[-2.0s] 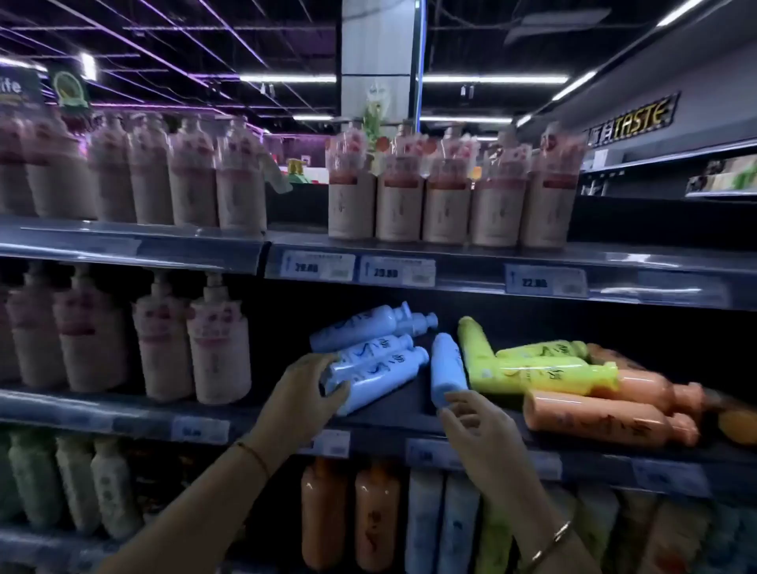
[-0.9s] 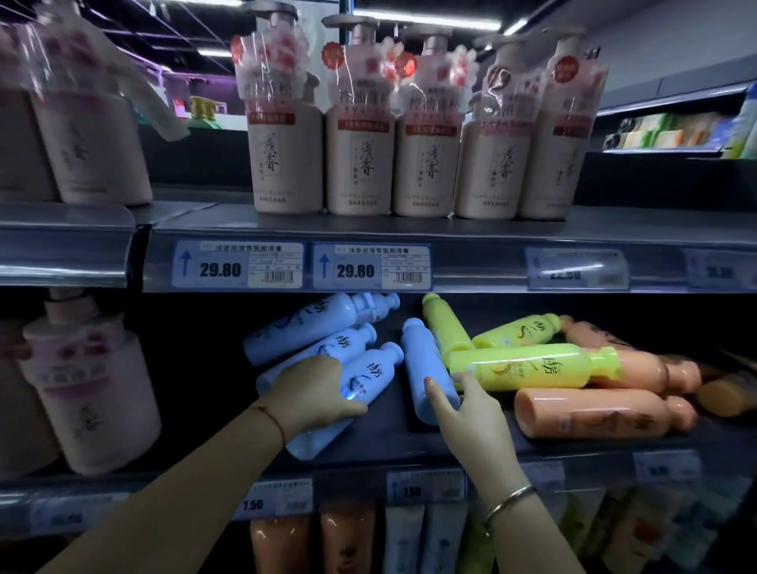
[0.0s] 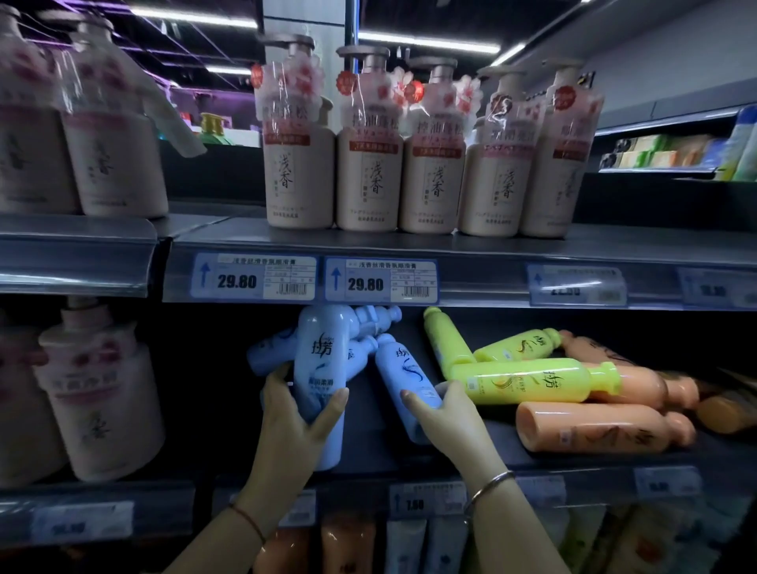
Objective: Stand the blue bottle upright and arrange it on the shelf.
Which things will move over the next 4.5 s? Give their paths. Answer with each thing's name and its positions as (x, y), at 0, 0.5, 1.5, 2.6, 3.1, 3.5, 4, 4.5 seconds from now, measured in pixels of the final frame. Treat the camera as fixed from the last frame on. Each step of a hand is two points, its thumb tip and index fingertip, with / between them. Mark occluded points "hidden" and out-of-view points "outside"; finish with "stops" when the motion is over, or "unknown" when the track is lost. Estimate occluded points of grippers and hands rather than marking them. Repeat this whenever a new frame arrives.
blue shampoo bottle: (321, 379) (313, 382) (348, 377) (321, 383) (280, 385) (273, 377) (264, 385) (243, 394)
blue shampoo bottle: (407, 386) (402, 383) (405, 363) (402, 378) (339, 378) (330, 374) (329, 371) (305, 363)
left hand: (345, 393)/(307, 365) (336, 399)/(300, 369) (382, 408)/(337, 364) (333, 448)/(305, 368) (298, 447)/(266, 362) (288, 435)/(256, 356) (280, 447)/(253, 360) (261, 462)/(231, 370)
right hand: (405, 389)/(430, 395) (392, 406)/(411, 402) (396, 414)/(415, 368) (393, 443)/(398, 391) (329, 444)/(339, 397) (322, 437)/(334, 392) (320, 431)/(333, 386) (300, 421)/(314, 376)

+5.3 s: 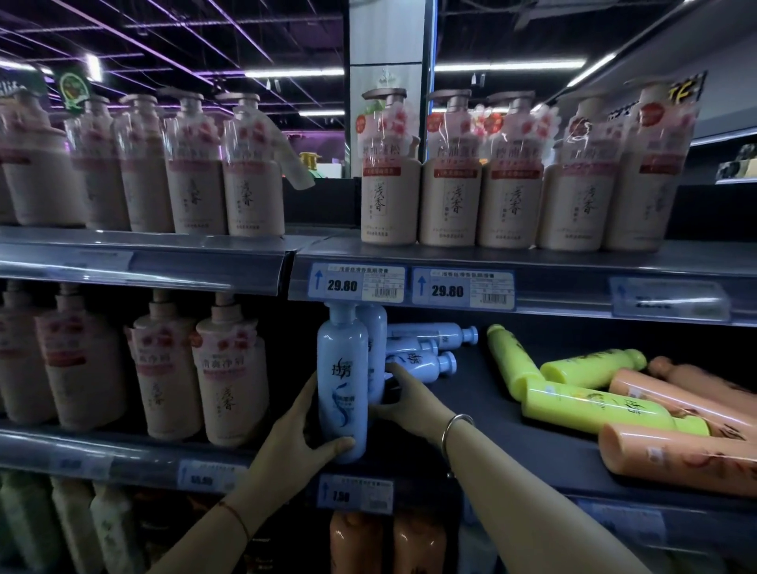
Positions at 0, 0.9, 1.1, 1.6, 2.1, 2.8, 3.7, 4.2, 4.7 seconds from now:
blue shampoo bottle: (412, 368) (412, 363) (414, 360) (489, 374) (608, 396) (637, 391) (635, 389) (644, 393) (611, 395)
blue shampoo bottle: (405, 348) (405, 348) (405, 348) (405, 348) (398, 354) (401, 361) (453, 374) (446, 365) (437, 376)
right hand: (363, 409)/(371, 372) (444, 365)/(447, 370) (457, 355)/(455, 364) (562, 333)/(556, 323) (656, 327)/(647, 331) (657, 318)/(648, 327) (642, 323)/(681, 361) (578, 359)/(597, 325) (559, 366)/(563, 319)

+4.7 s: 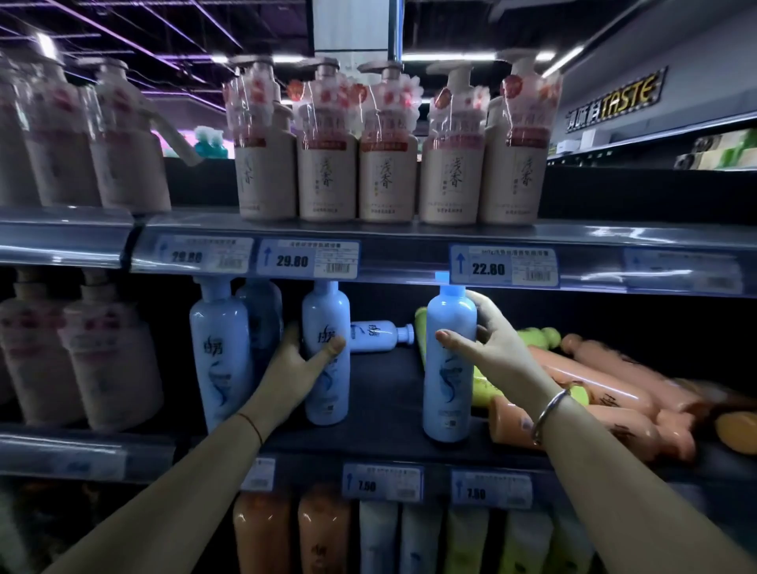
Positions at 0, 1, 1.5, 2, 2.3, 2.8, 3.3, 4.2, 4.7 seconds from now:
blue shampoo bottle: (450, 360) (355, 345) (334, 336) (320, 333) stops
blue shampoo bottle: (326, 353) (309, 360) (300, 363) (294, 362) stops
blue shampoo bottle: (371, 336) (371, 336) (371, 336) (371, 336) (371, 336) (371, 336) (364, 339) (367, 348) (389, 344)
left hand: (344, 337)/(325, 316) (324, 399)/(293, 359) (311, 406)/(279, 362) (305, 404)/(276, 368) (303, 406)/(275, 372) (276, 430)/(262, 395) (296, 418)/(291, 399) (298, 419)/(300, 396) (308, 426)/(317, 416)
right hand: (435, 338)/(448, 293) (348, 376)/(362, 347) (324, 377)/(337, 350) (309, 377)/(317, 351) (310, 377)/(317, 352) (329, 365)/(341, 340) (385, 340)/(389, 318) (372, 355)/(389, 339) (403, 340)/(420, 313)

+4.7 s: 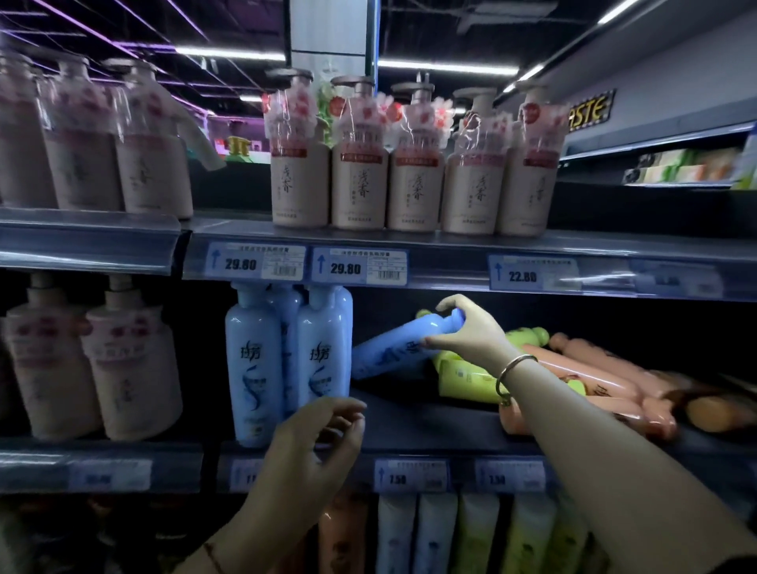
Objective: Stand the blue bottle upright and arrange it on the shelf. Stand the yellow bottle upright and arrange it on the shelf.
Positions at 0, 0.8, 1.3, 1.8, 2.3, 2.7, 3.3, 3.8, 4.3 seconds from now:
blue shampoo bottle: (402, 346) (432, 354) (400, 343) (387, 340) (375, 330) stops
yellow shampoo bottle: (473, 381) (473, 381) (473, 381) (473, 381) (473, 381) (495, 385) (495, 382) (447, 347) (398, 364)
left hand: (364, 424)/(372, 414) (427, 398)/(408, 352) (401, 371)/(375, 354) (392, 368)/(373, 363) (456, 384)/(449, 349) (506, 392)/(500, 356) (511, 403)/(501, 364) (483, 383)/(451, 346) (447, 387)/(408, 362)
right hand: (423, 341)/(437, 316) (424, 323)/(437, 296) (481, 346)/(477, 338) (516, 350)/(510, 345) (576, 366)/(568, 361) (649, 404)/(644, 395) (619, 414)/(613, 403) (534, 419)/(526, 395) (515, 372)/(509, 362)

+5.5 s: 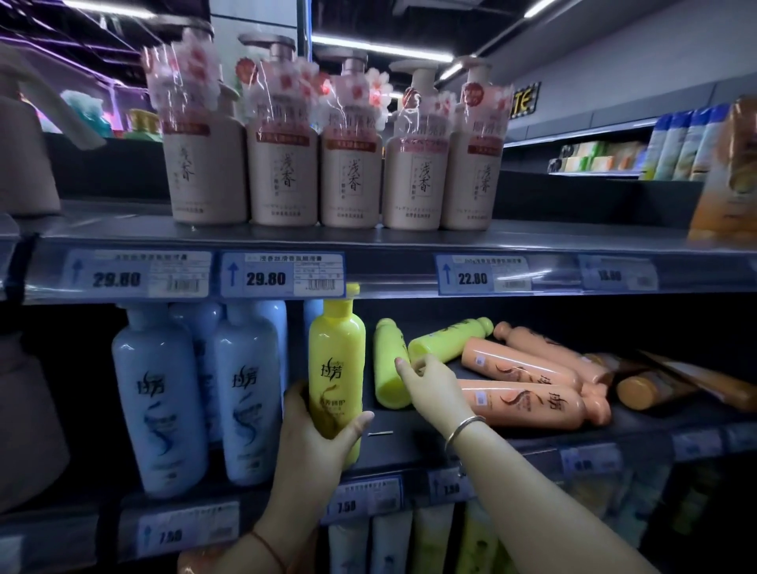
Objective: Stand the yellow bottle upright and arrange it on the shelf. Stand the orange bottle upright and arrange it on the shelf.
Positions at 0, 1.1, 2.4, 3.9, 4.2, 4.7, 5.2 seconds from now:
yellow shampoo bottle: (337, 376) (338, 377) (349, 377) (388, 370) (388, 370) (393, 374) (393, 374)
yellow shampoo bottle: (392, 363) (383, 376) (393, 350) (361, 321) (377, 341) stops
orange shampoo bottle: (529, 405) (529, 405) (529, 405) (529, 405) (529, 405) (529, 405) (549, 402)
left hand: (372, 414)/(327, 382) (363, 420)/(324, 380) (368, 451)/(334, 377) (413, 434)/(376, 384) (410, 444)/(356, 376) (485, 373)/(469, 350) (498, 381)/(478, 368)
right hand: (399, 359)/(410, 369) (364, 370)/(387, 376) (378, 398)/(396, 347) (375, 395)/(375, 366) (424, 380)/(417, 351) (552, 393)/(545, 380) (583, 385)/(580, 373)

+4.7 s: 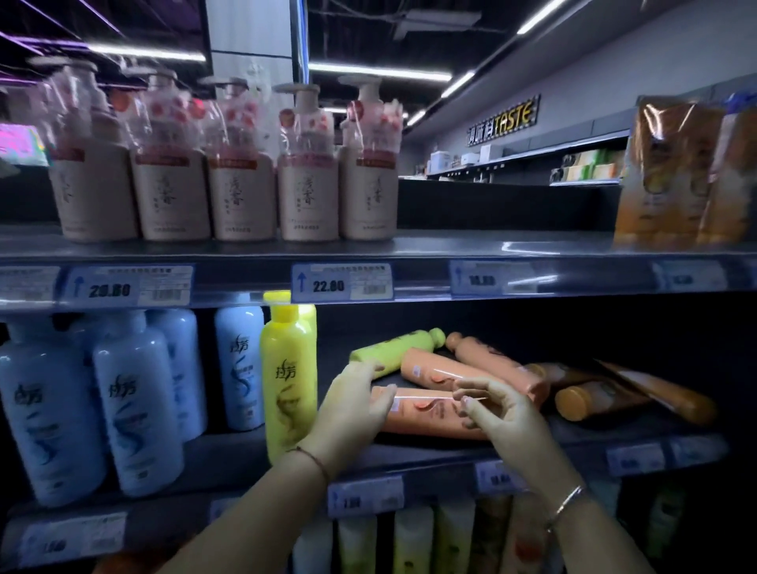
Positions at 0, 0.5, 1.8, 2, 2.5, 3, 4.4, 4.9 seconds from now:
yellow shampoo bottle: (396, 352) (396, 352) (396, 352) (396, 352) (398, 351) (399, 364) (377, 363) (356, 352)
orange shampoo bottle: (438, 414) (461, 412) (479, 362) (494, 360) (499, 369) (496, 370) hidden hidden
left hand: (393, 382)/(385, 359) (416, 391)/(402, 378) (480, 405)/(448, 382) (488, 408)/(475, 379) (392, 366)/(373, 336) (401, 384)/(380, 363) (395, 397)/(354, 365) (377, 383)/(335, 354)
right hand: (463, 402)/(454, 388) (500, 394)/(494, 382) (475, 384)/(479, 370) (468, 364)/(485, 347) (480, 375)/(485, 341) (478, 376)/(483, 337) unknown

